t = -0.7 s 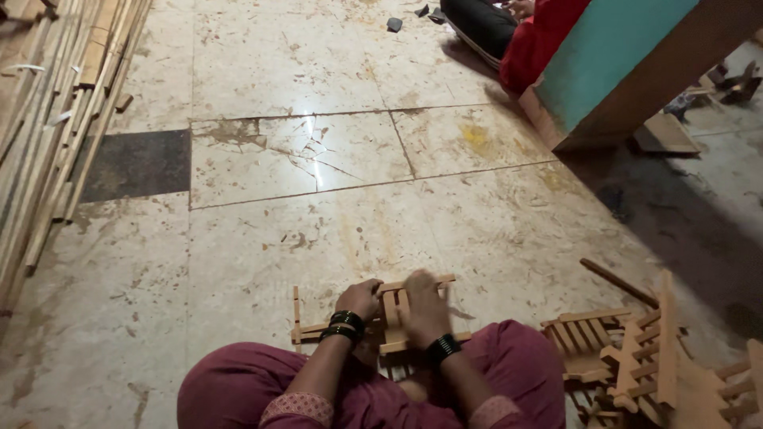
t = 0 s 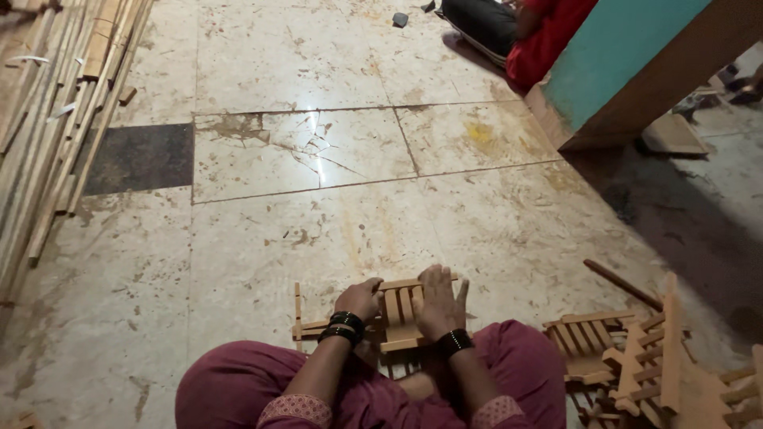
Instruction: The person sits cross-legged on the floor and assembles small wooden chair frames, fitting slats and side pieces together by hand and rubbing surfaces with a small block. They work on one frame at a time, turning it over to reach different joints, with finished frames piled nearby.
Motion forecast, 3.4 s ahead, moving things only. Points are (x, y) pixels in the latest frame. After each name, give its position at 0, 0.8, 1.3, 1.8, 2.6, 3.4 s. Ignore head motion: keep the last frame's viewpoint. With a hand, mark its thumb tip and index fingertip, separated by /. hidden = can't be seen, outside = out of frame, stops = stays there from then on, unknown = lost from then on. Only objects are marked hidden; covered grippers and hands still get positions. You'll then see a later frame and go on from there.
small sanding block: (434, 274) (429, 272) (394, 285) (414, 280) (426, 275) hidden
right hand: (408, 305)/(421, 272) (400, 301)/(417, 268) (392, 307)/(404, 274) (400, 304)/(409, 277) (401, 302)/(416, 267) (408, 296)/(413, 273)

